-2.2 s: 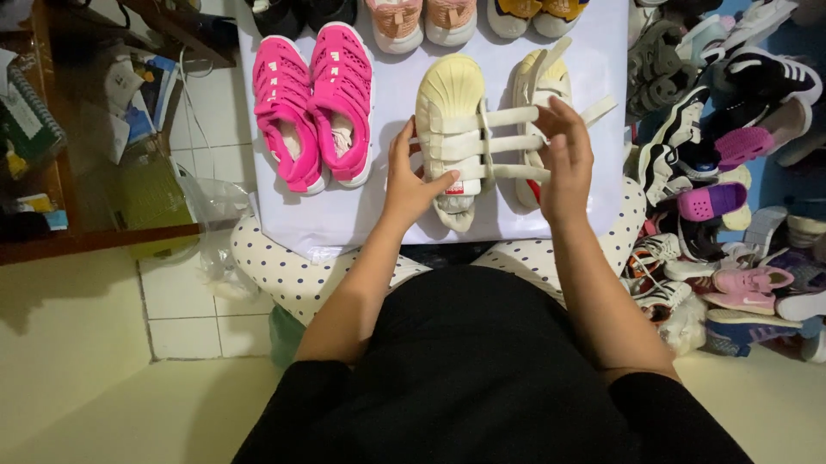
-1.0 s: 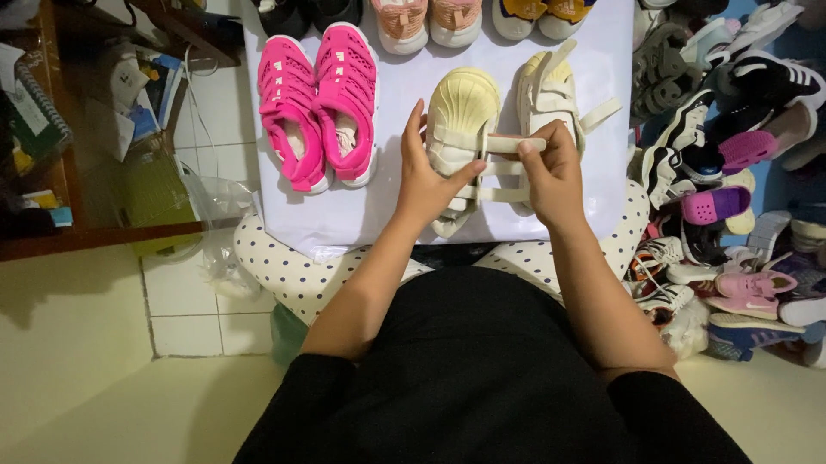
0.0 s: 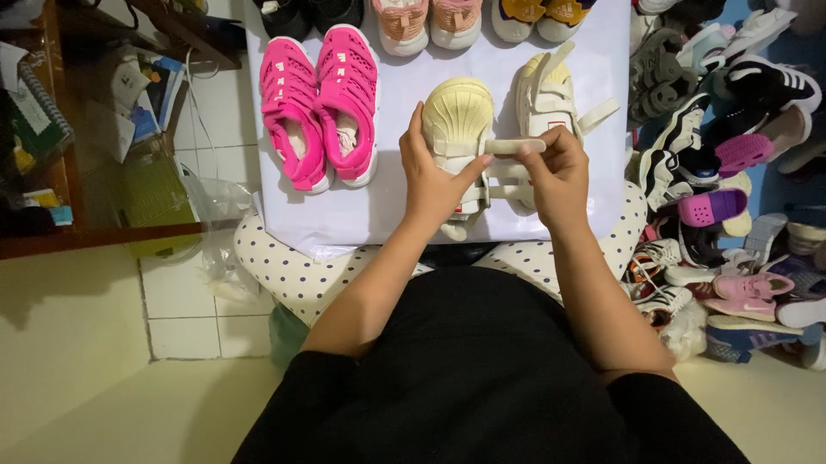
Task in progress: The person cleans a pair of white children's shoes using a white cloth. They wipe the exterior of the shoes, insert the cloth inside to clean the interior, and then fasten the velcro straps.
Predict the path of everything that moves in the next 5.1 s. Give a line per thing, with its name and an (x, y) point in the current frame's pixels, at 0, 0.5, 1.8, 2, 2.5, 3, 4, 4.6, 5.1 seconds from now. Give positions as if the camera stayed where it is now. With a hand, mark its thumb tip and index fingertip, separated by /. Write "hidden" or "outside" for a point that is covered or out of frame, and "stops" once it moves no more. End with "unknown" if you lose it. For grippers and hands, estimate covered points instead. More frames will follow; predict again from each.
left hand: (490, 156)/(421, 99) (493, 159)/(421, 100) (493, 179)/(466, 162) (481, 172)/(462, 163) (475, 167)/(464, 165) (468, 162)/(457, 166) (463, 158)/(454, 164) stops
right hand: (524, 147)/(532, 153) (505, 156)/(511, 160) (485, 165)/(491, 158) (485, 164)/(490, 160) (498, 159)/(494, 145) (494, 157)/(496, 153) stops

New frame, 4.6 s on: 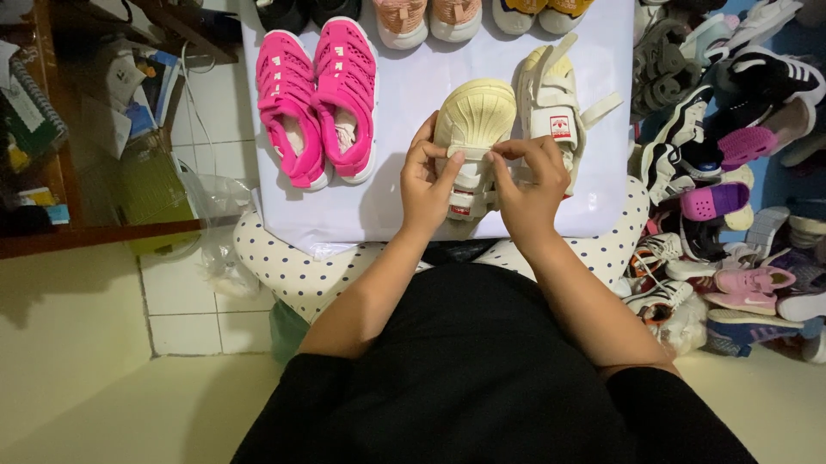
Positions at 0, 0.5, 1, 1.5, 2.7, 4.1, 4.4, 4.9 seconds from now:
white velcro children's sneaker: (472, 153) (472, 154) (472, 155) (473, 157) (471, 159) (471, 167) stops
left hand: (462, 153)/(450, 161) (462, 153)/(451, 159) (463, 152)/(450, 160) (462, 154)/(450, 161) (462, 155)/(450, 161) (465, 163)/(440, 116) (483, 173)/(439, 119) (457, 158)/(438, 117)
right hand: (490, 150)/(495, 150) (490, 151)/(495, 151) (489, 151)/(496, 152) (489, 151)/(500, 150) (487, 154)/(500, 152) (482, 163)/(514, 117) stops

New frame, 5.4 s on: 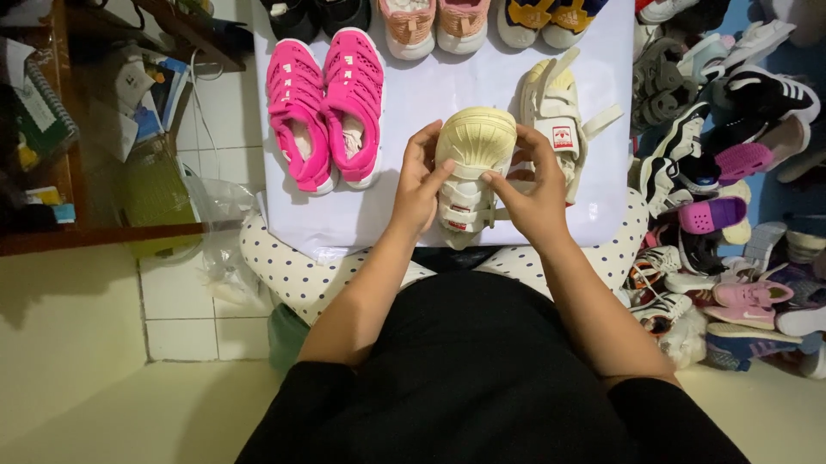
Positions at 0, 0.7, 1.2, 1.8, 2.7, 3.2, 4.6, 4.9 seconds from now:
white velcro children's sneaker: (471, 175) (469, 178) (471, 175) (472, 175) (459, 159) (455, 158) (458, 174) (456, 171)
left hand: (458, 162)/(440, 123) (463, 163)/(438, 129) (454, 158)/(438, 127) (475, 177)/(443, 125) (472, 172)/(422, 119) (488, 166)/(423, 109) (475, 157)/(437, 121) (462, 150)/(426, 142)
right hand: (483, 173)/(514, 129) (479, 177)/(512, 130) (481, 171)/(512, 128) (480, 174)/(515, 130) (505, 171)/(510, 173) (502, 165)/(506, 169) (491, 156)/(494, 157) (490, 158)/(494, 145)

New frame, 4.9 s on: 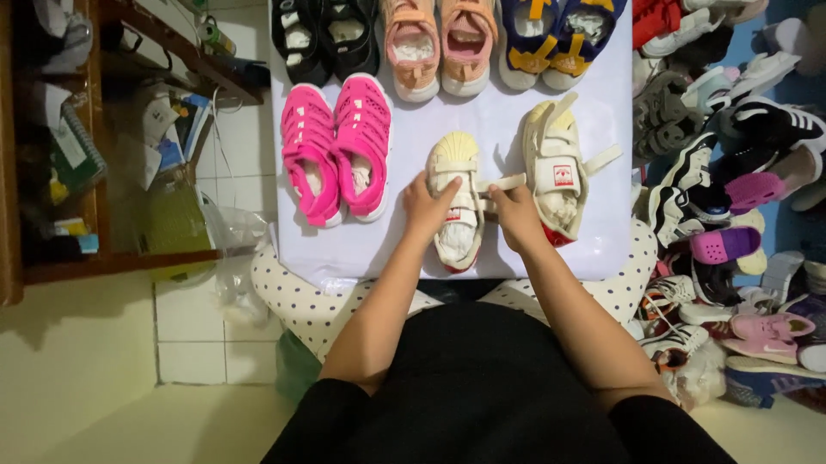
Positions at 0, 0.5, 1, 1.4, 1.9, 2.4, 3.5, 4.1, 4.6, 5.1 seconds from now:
white velcro children's sneaker: (456, 201) (462, 189) (465, 185) (467, 183) (477, 184) (487, 185) (484, 190) (488, 190) stops
left hand: (461, 181)/(427, 173) (481, 201)/(420, 156) (490, 197)/(419, 156) (485, 200)/(424, 157) (467, 227)/(452, 173) (483, 226)/(473, 210) (460, 213)/(455, 223) stops
right hand: (487, 189)/(493, 176) (505, 205)/(513, 213) (502, 210)/(510, 217) (510, 204)/(514, 206) (499, 209)/(509, 209) (500, 212)/(506, 209) (495, 214)/(501, 208) (494, 212)/(508, 206) (495, 213)/(526, 206) (495, 212)/(528, 207)

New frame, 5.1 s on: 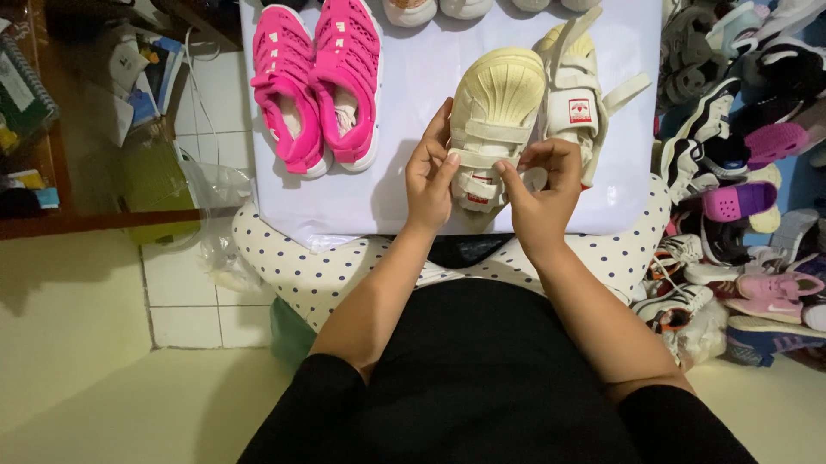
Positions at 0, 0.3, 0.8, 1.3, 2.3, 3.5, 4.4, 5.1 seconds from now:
white velcro children's sneaker: (493, 135) (494, 136) (490, 136) (486, 139) (482, 138) (460, 126) (466, 128) (467, 127)
left hand: (455, 153)/(450, 168) (456, 153)/(448, 167) (465, 154)/(439, 127) (494, 167)/(422, 106) (468, 163)/(437, 129) (450, 141)/(409, 110) (498, 174)/(405, 110) (506, 177)/(420, 106)
right hand: (497, 156)/(536, 150) (498, 157)/(539, 149) (496, 155)/(539, 144) (494, 156)/(537, 140) (486, 164)/(523, 152) (499, 157)/(501, 148) (525, 142)/(529, 159) (503, 153)/(514, 164)

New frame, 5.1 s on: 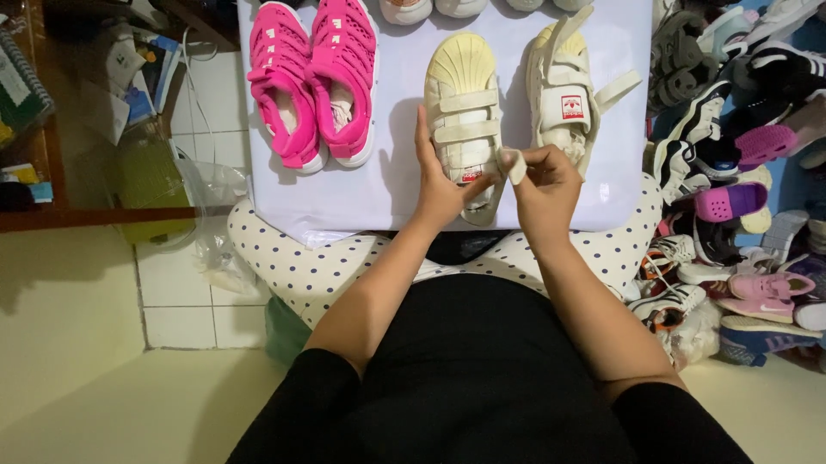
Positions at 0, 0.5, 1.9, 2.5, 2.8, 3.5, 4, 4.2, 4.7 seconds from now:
white velcro children's sneaker: (466, 126) (472, 126) (472, 129) (487, 122) stops
left hand: (504, 176)/(419, 106) (500, 175)/(438, 110) (440, 160)/(434, 174) (460, 176)/(442, 186) (475, 192)/(453, 193) (474, 181)/(449, 180) (456, 178)/(440, 177) (471, 166)/(448, 173) (463, 162)/(448, 163)
right hand: (502, 152)/(512, 163) (495, 159)/(502, 155) (490, 160)/(504, 128) (498, 174)/(524, 118) (507, 170)/(526, 114) (512, 167)/(528, 111) (503, 170)/(525, 112) (499, 169)/(527, 113) (496, 170)/(528, 117)

